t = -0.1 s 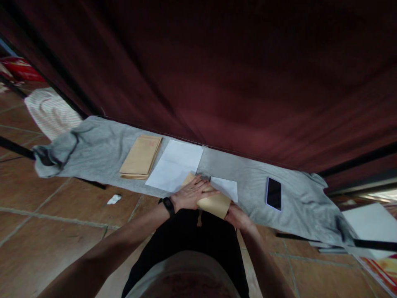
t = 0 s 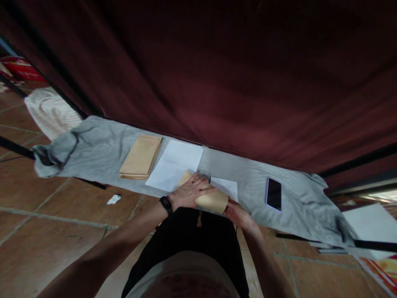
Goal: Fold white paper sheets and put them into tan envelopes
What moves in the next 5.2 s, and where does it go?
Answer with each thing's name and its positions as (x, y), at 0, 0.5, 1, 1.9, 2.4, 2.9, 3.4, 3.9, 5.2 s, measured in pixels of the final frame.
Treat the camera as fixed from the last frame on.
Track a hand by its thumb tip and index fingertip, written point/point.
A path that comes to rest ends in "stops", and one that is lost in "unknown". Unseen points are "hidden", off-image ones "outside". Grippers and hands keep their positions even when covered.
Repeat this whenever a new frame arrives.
tan envelope: (204, 195) (190, 185) (188, 184) (188, 185) (192, 185) (193, 185) (196, 185) (198, 186) (218, 178)
small folded white paper: (224, 190) (223, 189) (223, 188) (220, 187) (215, 186) (215, 184) (216, 184) (218, 185) hidden
left hand: (199, 203)/(217, 188) (187, 196)/(196, 176) (184, 197)/(193, 174) (185, 197)/(194, 174) (188, 198)/(198, 174) (190, 197)/(200, 175) (191, 198)/(202, 176) (193, 198)/(204, 177) (209, 190)/(208, 184)
right hand: (221, 198)/(216, 197) (235, 190)/(240, 187) (234, 192)/(236, 191) (232, 190)/(228, 190) (218, 188)/(214, 191) (213, 188)/(212, 193) (215, 190)/(215, 188) (217, 191)/(217, 194) (234, 200)/(231, 191)

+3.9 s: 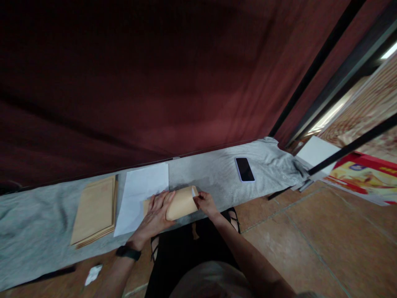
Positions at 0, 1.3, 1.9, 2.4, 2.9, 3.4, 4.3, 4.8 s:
tan envelope: (172, 205) (191, 185) (189, 188) (188, 186) stops
left hand: (174, 219)/(174, 193) (188, 201)/(185, 195) (194, 172)/(194, 165) (200, 186)/(201, 177) (198, 209)/(199, 199) (188, 204)/(191, 201) (184, 214)/(189, 205) (190, 200)/(187, 188)
right hand: (194, 198)/(195, 201) (212, 197)/(206, 191) (203, 202)/(197, 197) (204, 203)/(198, 196) (205, 205)/(201, 197) (204, 201)/(199, 198) (204, 209)/(200, 198) (199, 206)/(197, 199)

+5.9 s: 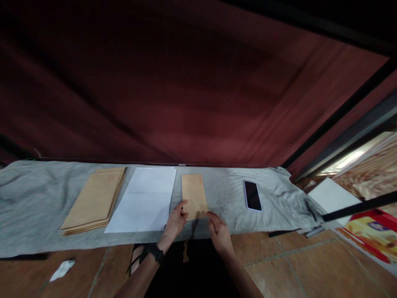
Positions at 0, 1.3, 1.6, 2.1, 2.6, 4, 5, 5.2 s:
tan envelope: (194, 196) (194, 196) (194, 196) (195, 196) (194, 196) (210, 186) (233, 197) (232, 196)
left hand: (187, 214)/(188, 203) (204, 204)/(208, 194) (203, 223)/(209, 210) (188, 223)/(198, 216) (189, 225)/(198, 219) (189, 221)/(189, 205) (187, 222)/(193, 210) (186, 224)/(192, 211)
right hand: (208, 222)/(203, 216) (208, 228)/(201, 216) (209, 227)/(202, 217) (213, 214)/(206, 210) (193, 208)/(186, 205) (222, 202)/(222, 202) (246, 211)/(250, 214) (245, 214)/(250, 215)

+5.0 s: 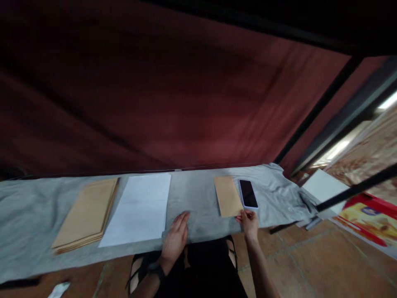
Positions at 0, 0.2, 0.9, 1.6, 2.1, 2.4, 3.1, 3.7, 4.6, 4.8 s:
white paper sheet: (139, 208) (139, 208) (142, 209) (144, 212) (181, 211) (199, 212) (193, 209) (193, 207) stops
left hand: (184, 226)/(189, 214) (182, 228)/(188, 214) (167, 228)/(155, 214) (149, 252)/(157, 230) (194, 241)/(200, 228) (194, 234)/(194, 218) (163, 210)/(169, 202) (164, 202)/(171, 196) (192, 212)/(194, 201) (193, 204)/(194, 194)

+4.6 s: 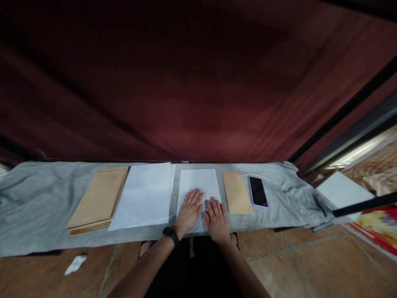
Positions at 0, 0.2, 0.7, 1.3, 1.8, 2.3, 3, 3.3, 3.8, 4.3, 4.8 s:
left hand: (200, 206)/(203, 195) (202, 198)/(203, 188) (198, 185)/(198, 177) (194, 179)/(194, 171) (198, 196)/(198, 186) (196, 233)/(201, 216) (175, 233)/(186, 226) (177, 227)/(179, 226) (177, 210)/(177, 213) (177, 202)/(176, 204) (179, 193)/(177, 195)
right hand: (206, 214)/(206, 201) (205, 214)/(206, 201) (207, 213)/(207, 201) (203, 181)/(205, 173) (206, 180)/(211, 172) (202, 219)/(199, 207) (227, 232)/(215, 226) (224, 224)/(217, 219) (222, 212)/(220, 215) (220, 204)/(219, 207) (218, 196)/(220, 198)

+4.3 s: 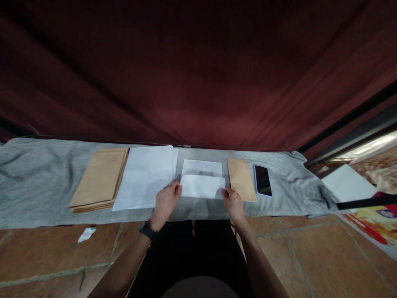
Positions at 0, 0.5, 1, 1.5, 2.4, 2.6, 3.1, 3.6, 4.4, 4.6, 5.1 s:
left hand: (180, 187)/(178, 189) (182, 178)/(180, 180) (182, 172)/(180, 173) (184, 168)/(182, 168) (184, 169)/(183, 167) (183, 169)/(182, 167) (205, 177)/(203, 168) (195, 177)/(199, 167) (200, 176)/(200, 166) (206, 174)/(207, 165) (196, 174)/(190, 164)
right hand: (223, 191)/(222, 193) (222, 183)/(223, 185) (221, 176)/(223, 179) (221, 173)/(224, 173) (202, 178)/(204, 168) (202, 179)/(204, 169) (206, 180)/(204, 170) (196, 171)/(196, 164) (211, 172)/(216, 164) stops

